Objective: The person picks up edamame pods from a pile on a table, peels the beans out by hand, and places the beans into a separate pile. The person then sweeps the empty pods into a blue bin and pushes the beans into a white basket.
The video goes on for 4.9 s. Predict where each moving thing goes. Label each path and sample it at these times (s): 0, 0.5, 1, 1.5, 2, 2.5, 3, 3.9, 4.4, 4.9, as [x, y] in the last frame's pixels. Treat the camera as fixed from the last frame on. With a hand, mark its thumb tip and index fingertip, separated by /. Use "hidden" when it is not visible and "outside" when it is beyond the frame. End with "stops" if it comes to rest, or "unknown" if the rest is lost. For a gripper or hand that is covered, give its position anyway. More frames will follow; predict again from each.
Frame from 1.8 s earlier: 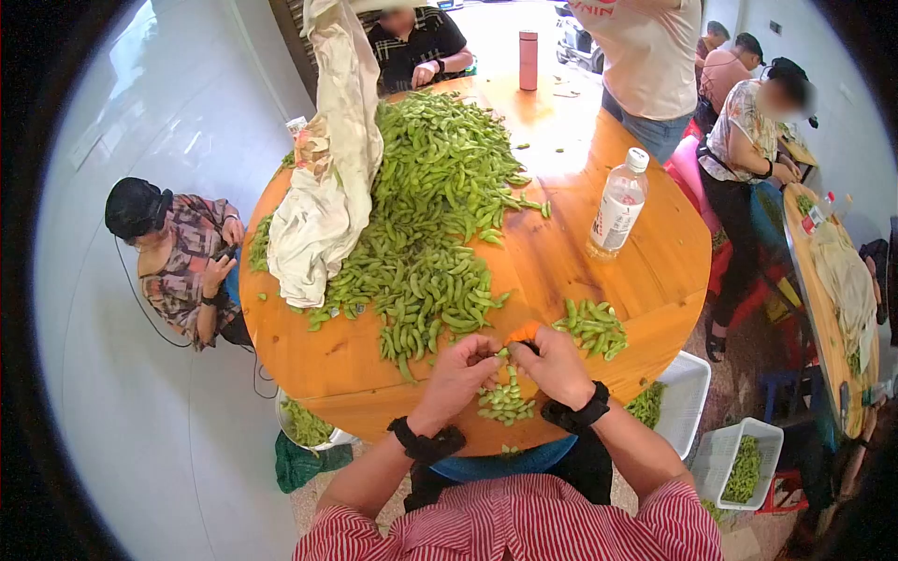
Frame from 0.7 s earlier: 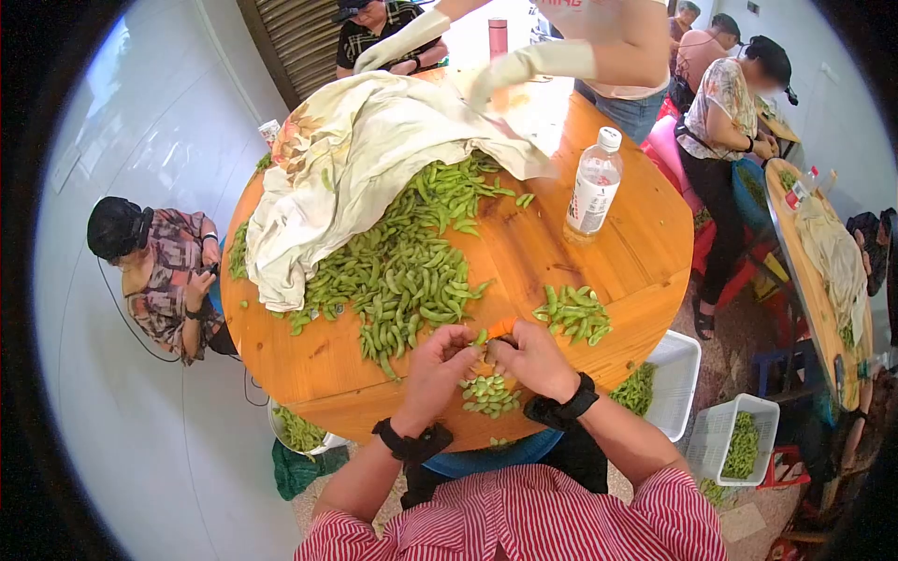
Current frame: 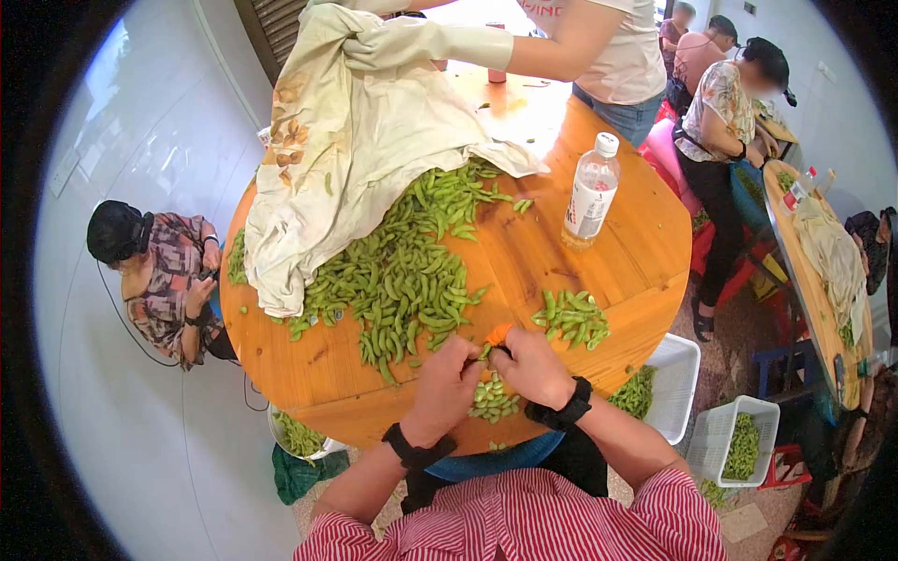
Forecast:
green edamame pod: hidden hidden hidden hidden hidden hidden hidden [462, 342] [489, 349] [493, 351]
small black-handled peeling knife: [502, 351] [504, 353] [504, 348] [501, 347] [501, 354] [499, 354] [518, 345] [525, 340] [513, 348] [511, 352]
left hand: [483, 362]/[474, 355] [482, 365]/[475, 363] [482, 362]/[471, 353] [470, 340]/[476, 356] [484, 353]/[476, 355] [483, 357]/[480, 346] [474, 357]/[475, 348] [448, 341]/[441, 330] [490, 362]/[482, 354] [491, 365]/[483, 357]
right hand: [498, 352]/[504, 350] [495, 355]/[493, 346] [494, 356]/[502, 354] [497, 350]/[496, 349] [494, 360]/[497, 349] [491, 359]/[503, 355] [507, 350]/[516, 350] [520, 340]/[516, 329] [501, 354]/[505, 361] [504, 352]/[511, 352]

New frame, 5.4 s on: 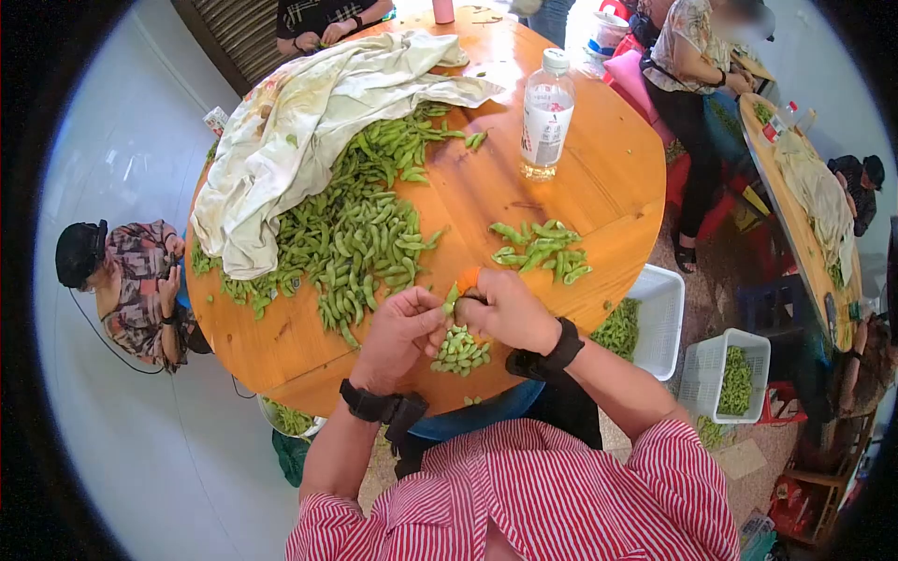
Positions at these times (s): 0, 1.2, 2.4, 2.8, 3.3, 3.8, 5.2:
green edamame pod: [450, 300] [455, 301] [469, 288] [463, 293] [467, 299] [471, 303] [454, 307]
small black-handled peeling knife: [474, 297] [482, 295] [495, 320] [485, 312] [484, 303] [490, 347] hidden
left hand: [440, 307]/[438, 307] [446, 308]/[452, 307] [430, 308]/[430, 300] [455, 321]/[448, 318] [461, 329]/[450, 332] [459, 327]/[461, 336] [447, 317]/[452, 321]
right hand: [464, 306]/[460, 304] [462, 303]/[471, 298] [471, 289]/[470, 279] [458, 302]/[461, 289] [464, 305]/[468, 279] [464, 302]/[465, 293] [462, 327]/[482, 322]

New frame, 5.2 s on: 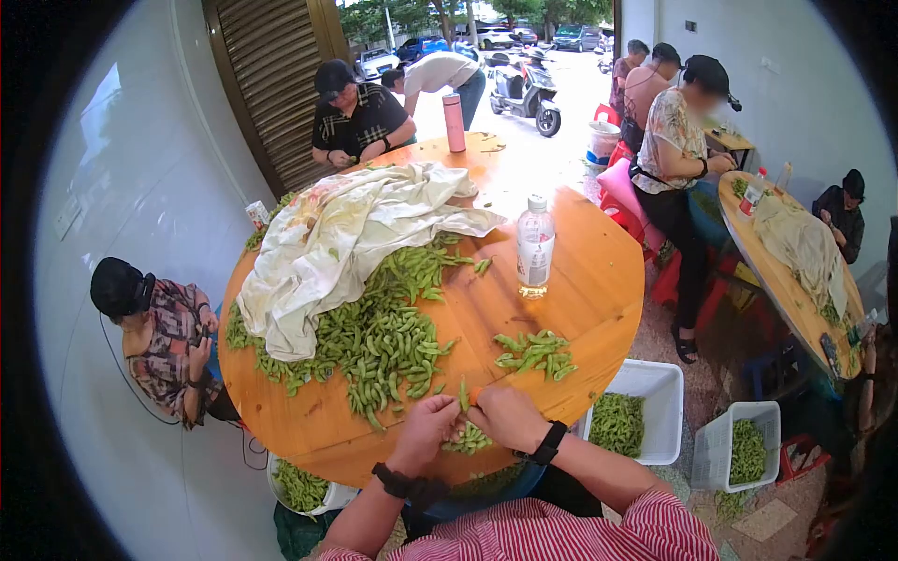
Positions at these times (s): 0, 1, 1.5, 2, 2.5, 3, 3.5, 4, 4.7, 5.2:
green edamame pod: [463, 397] [461, 403] [470, 406] [479, 396] [476, 404] [471, 402] [481, 397] [484, 396] [513, 361] hidden
small black-handled peeling knife: hidden [488, 406] [496, 398] [494, 399] [508, 422] [503, 423] [490, 399] [494, 399] hidden hidden
left hand: [457, 405]/[461, 409] [448, 414]/[445, 406] [466, 416]/[463, 406] [469, 414]/[469, 411] [471, 417]/[464, 411] [470, 411]/[463, 402] [460, 405]/[466, 403] [463, 401]/[468, 397] [446, 390]/[450, 387] [457, 401]/[462, 399]
right hand: [468, 412]/[485, 409] [479, 409]/[486, 406] [484, 404]/[484, 407] [474, 403]/[482, 404] [474, 401]/[478, 410] [473, 395]/[473, 407] [472, 398]/[472, 407] [475, 402]/[476, 400] [513, 367]/[517, 355] [475, 420]/[489, 409]

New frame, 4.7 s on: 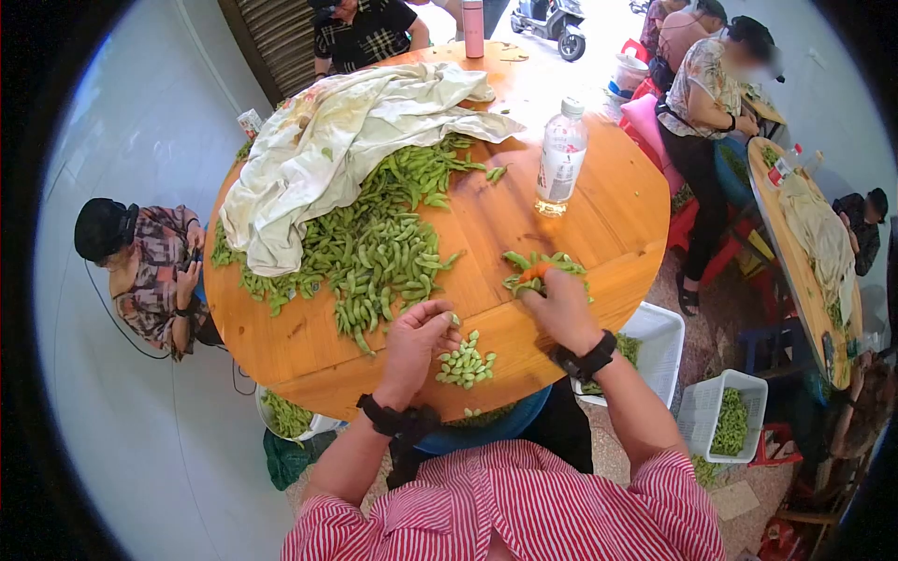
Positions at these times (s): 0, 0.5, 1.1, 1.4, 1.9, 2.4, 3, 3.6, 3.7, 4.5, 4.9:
left hand: [446, 314]/[451, 310] [458, 327]/[464, 325] [462, 347]/[472, 351] [431, 335]/[435, 333] [407, 359]/[400, 346] [475, 352]/[468, 337] [443, 340]/[442, 331] [435, 324]/[431, 310] [434, 320]/[429, 307] [439, 303]/[429, 295] [416, 291]/[408, 286]
right hand: [524, 292]/[530, 279] [477, 351]/[493, 339] [479, 364]/[491, 363] [509, 305]/[526, 306] [488, 344]/[507, 341] [491, 342]/[503, 340] [524, 313]/[527, 309] [486, 296]/[481, 288] [481, 301]/[473, 295] [492, 294]/[488, 283] [499, 290]/[491, 277]

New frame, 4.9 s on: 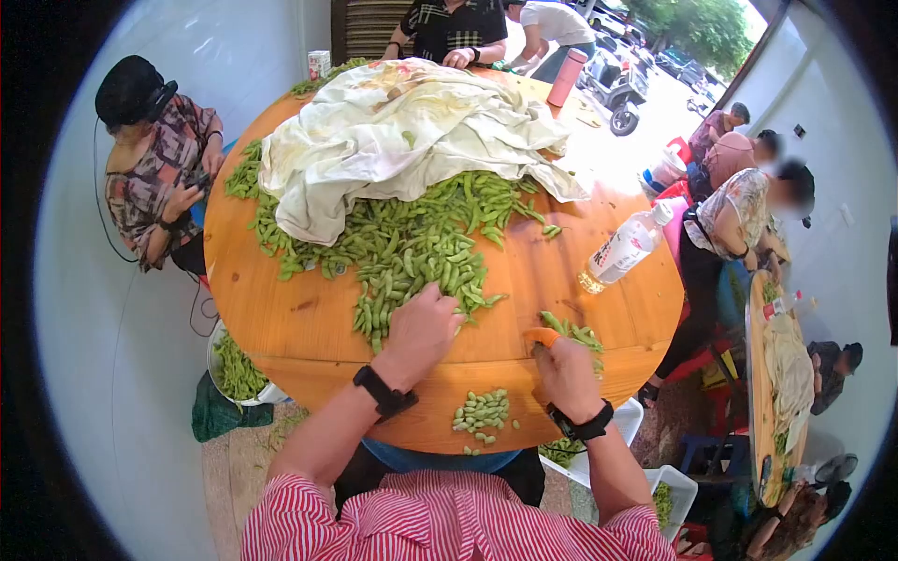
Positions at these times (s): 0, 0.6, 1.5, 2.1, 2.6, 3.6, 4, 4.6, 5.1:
green edamame pod: hidden [459, 322] [475, 341] [484, 349] [484, 366] [490, 361] [491, 365] hidden hidden
small black-handled peeling knife: [539, 349] [499, 350] [491, 350] [492, 353] [496, 369] [514, 363] [517, 366] [532, 355] hidden
left hand: [459, 320]/[451, 311] [458, 327]/[457, 314] [477, 348]/[468, 340] [480, 354]/[475, 351] [480, 370]/[480, 357] [482, 345]/[492, 355] [484, 352]/[489, 365] [492, 374]/[482, 380] [464, 342]/[455, 330]
right hand: [542, 348]/[537, 333] [497, 349]/[492, 334] [489, 348]/[488, 339] [494, 355]/[491, 347] [494, 371]/[501, 369] [505, 368]/[502, 364] [497, 370]/[498, 354] [525, 355]/[528, 346] [548, 350]/[553, 337]

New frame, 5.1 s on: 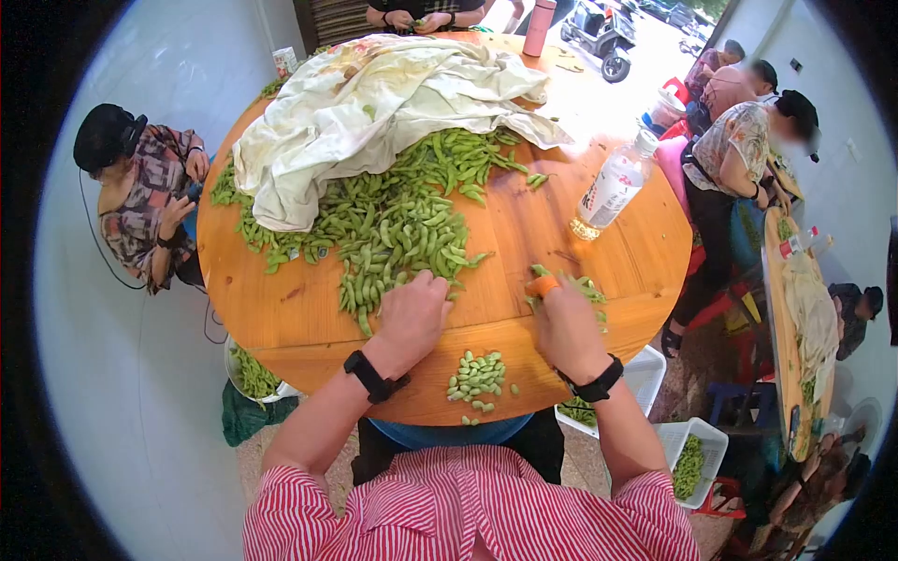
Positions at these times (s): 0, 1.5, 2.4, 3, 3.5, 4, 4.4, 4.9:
left hand: [449, 307]/[438, 296] [472, 340]/[473, 338] [477, 329]/[473, 331] [477, 320]/[485, 338] [477, 332]/[485, 326] [486, 345]/[488, 333] stops
right hand: [538, 306]/[542, 291] [492, 345]/[489, 338] [501, 337]/[497, 330] [492, 335]/[503, 328] [496, 334]/[500, 327] [504, 332]/[506, 328] [503, 335]/[502, 330] [509, 340]/[513, 332]

